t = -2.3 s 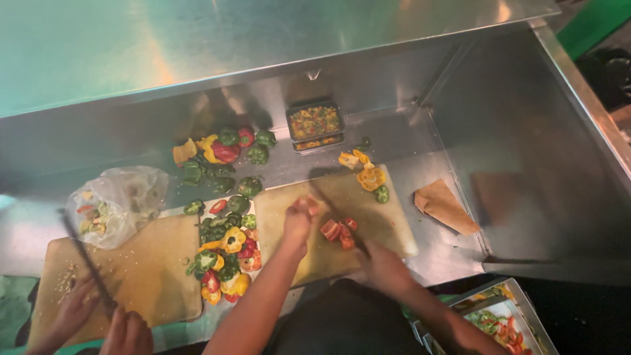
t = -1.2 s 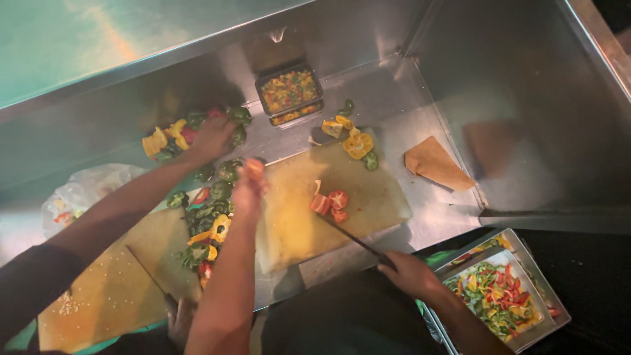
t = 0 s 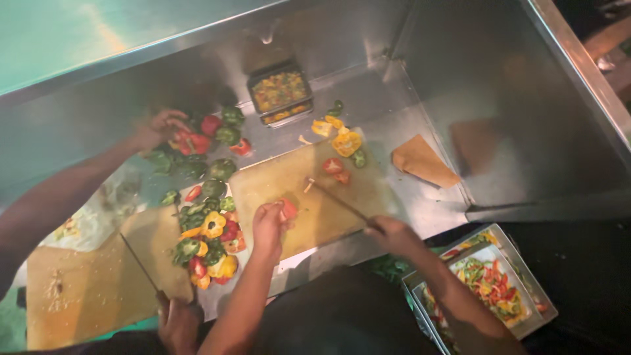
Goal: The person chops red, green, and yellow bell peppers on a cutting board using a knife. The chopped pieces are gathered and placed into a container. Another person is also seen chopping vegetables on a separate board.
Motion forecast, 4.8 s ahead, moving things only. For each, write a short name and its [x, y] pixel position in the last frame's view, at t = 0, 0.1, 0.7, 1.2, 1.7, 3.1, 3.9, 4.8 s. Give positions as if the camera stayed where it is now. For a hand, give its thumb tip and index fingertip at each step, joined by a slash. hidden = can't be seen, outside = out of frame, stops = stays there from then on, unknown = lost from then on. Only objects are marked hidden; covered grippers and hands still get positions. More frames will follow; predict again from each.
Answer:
long kitchen knife: [345, 205] [329, 216] [291, 185] [289, 198] [332, 177] [338, 203] [317, 223] [315, 217]
small green bell pepper: [228, 134] [228, 134] [228, 134] [228, 134] [228, 134] [240, 144] [284, 209] [300, 223]
red pepper wall piece with pale rib: [288, 209] [282, 211] [290, 205] [299, 196] [275, 204] [174, 166] stops
left hand: [279, 206]/[281, 207] [276, 209]/[282, 206] [275, 203]/[293, 193] [278, 198]/[295, 187] [261, 200]/[270, 197] [248, 144]/[222, 132] [284, 215]/[277, 198] [300, 230]/[293, 213]
right hand: [367, 233]/[370, 227] [359, 236]/[362, 229] [306, 230]/[317, 227] [308, 239]/[309, 250] [349, 217]/[355, 212] [357, 230]/[361, 222] [342, 252]/[347, 244] [339, 250]/[343, 242]

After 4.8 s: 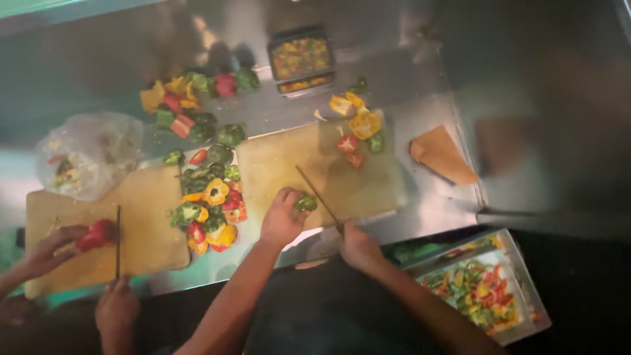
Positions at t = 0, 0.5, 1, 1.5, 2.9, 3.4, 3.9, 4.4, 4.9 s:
long kitchen knife: [320, 200] [309, 200] [312, 207] [308, 199] [312, 188] [320, 191] [315, 184] [313, 187] [326, 201]
left hand: [305, 214]/[300, 196] [306, 214]/[302, 198] [307, 214]/[302, 199] [306, 215]/[299, 199] [306, 217]/[299, 202] [307, 216]/[301, 198] [312, 208]/[309, 186] [313, 207]/[311, 186] [312, 209]/[303, 190]
right hand: [342, 237]/[347, 230] [328, 239]/[335, 232] [336, 248]/[337, 240] [326, 236]/[330, 233] [325, 229]/[332, 225] [328, 229]/[336, 226] [329, 229]/[335, 224] [324, 227]/[332, 220] [342, 237]/[348, 234]

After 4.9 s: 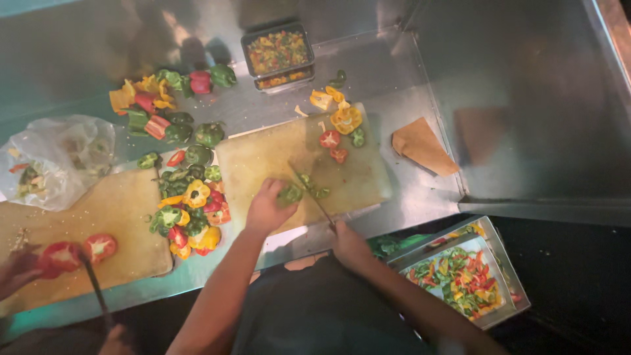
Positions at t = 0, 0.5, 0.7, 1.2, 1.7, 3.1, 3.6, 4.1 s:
long kitchen knife: [313, 196] [319, 194] [300, 199] [310, 207] [276, 168] [273, 174] [311, 155] [349, 172]
small green bell pepper: [290, 194] [286, 202] [294, 196] [285, 187] [267, 178] [281, 153] [293, 151] hidden
left hand: [298, 206]/[288, 186] [289, 218]/[270, 196] [294, 217]/[272, 194] [277, 200]/[260, 188] [232, 197]/[253, 177] [249, 162]/[285, 157] [277, 147]/[293, 142] [260, 137]/[257, 142]
right hand: [330, 232]/[336, 229] [337, 228]/[345, 222] [326, 233]/[331, 226] [330, 234]/[336, 230] [307, 215]/[314, 215] [302, 196]/[287, 219] [339, 172]/[321, 187] [360, 212]/[359, 219]

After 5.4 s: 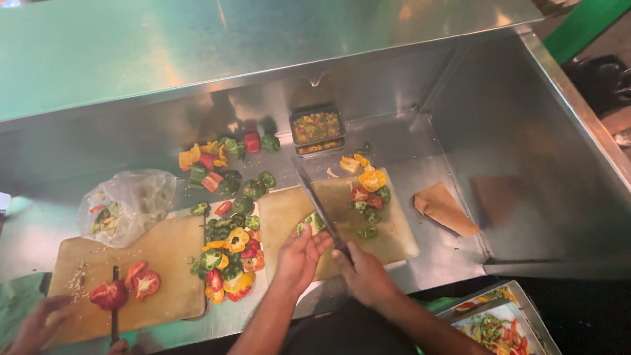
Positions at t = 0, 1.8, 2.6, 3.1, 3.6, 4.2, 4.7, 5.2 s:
long kitchen knife: [319, 208] [376, 202] [352, 222] [349, 232] [347, 242] [331, 243] [340, 238] [349, 232]
small green bell pepper: [311, 225] [266, 182] stops
small red bell pepper: [251, 142] [251, 142] [248, 140] [246, 138] [326, 247] [333, 255] [309, 246] [325, 252]
left hand: [305, 226]/[314, 219] [332, 201]/[324, 203] [242, 144]/[238, 130] [255, 148]/[250, 137] [330, 261]/[323, 240] [336, 267]/[332, 246] [311, 244]/[305, 238] [335, 262]/[321, 242]
right hand: [335, 253]/[341, 257] [381, 226]/[376, 233] [368, 235]/[374, 234] [310, 200]/[316, 198] [362, 276]/[368, 271] [348, 282]/[354, 278] [343, 282]/[346, 275] [333, 256]/[337, 248]

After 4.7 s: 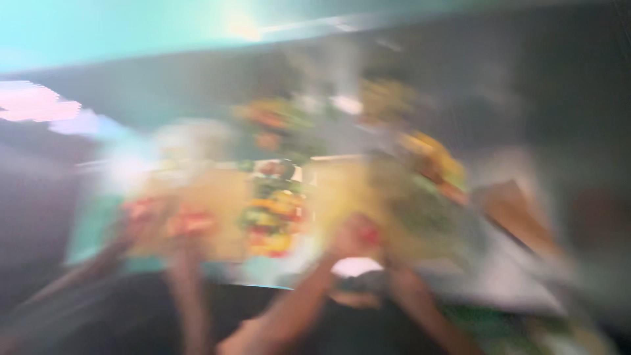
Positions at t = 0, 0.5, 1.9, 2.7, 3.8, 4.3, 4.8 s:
long kitchen knife: [403, 237] [414, 234] [393, 242] [389, 245] [380, 252] [388, 227] [373, 196]
small red bell pepper: [367, 235] [381, 246] [386, 248] [384, 248] [374, 246] [351, 225] [361, 226]
left hand: [370, 233]/[365, 225] [391, 260]/[381, 235] [384, 260]/[386, 239] [384, 261]/[386, 241] [375, 262]/[366, 242] [339, 227]/[353, 214] [350, 224]/[372, 215]
right hand: [394, 282]/[398, 276] [390, 253]/[396, 246] [403, 290]/[409, 288] [398, 293]/[405, 290] [391, 293]/[400, 294] [400, 274]/[404, 277] [381, 247]/[384, 242]

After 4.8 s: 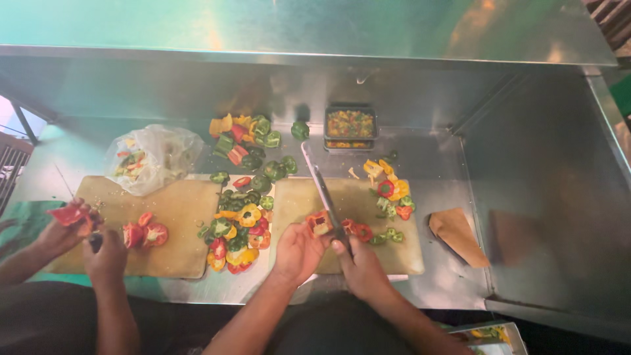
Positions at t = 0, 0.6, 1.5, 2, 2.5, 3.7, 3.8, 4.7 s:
long kitchen knife: [325, 196] [322, 195] [383, 216] [410, 204] [413, 208] [342, 217] [339, 211] [340, 198]
small red bell pepper: [319, 223] [329, 217] [363, 186] [380, 177] [353, 158] [290, 130] stops
red pepper piece with white core: hidden hidden [352, 233] [352, 233] [352, 233] [325, 222] [329, 221] [331, 210]
left hand: [305, 224]/[326, 214] [309, 213]/[337, 206] [355, 184]/[362, 187] [380, 193]/[375, 180] [343, 153]/[348, 161] [309, 213]/[326, 214] [314, 215]/[332, 214] [316, 206]/[342, 200]
right hand: [335, 243]/[337, 239] [338, 238]/[331, 252] [398, 223]/[380, 231] [406, 241]/[401, 253] [402, 237]/[399, 249] [355, 267]/[356, 270] [349, 260]/[354, 270] [349, 252]/[351, 257]

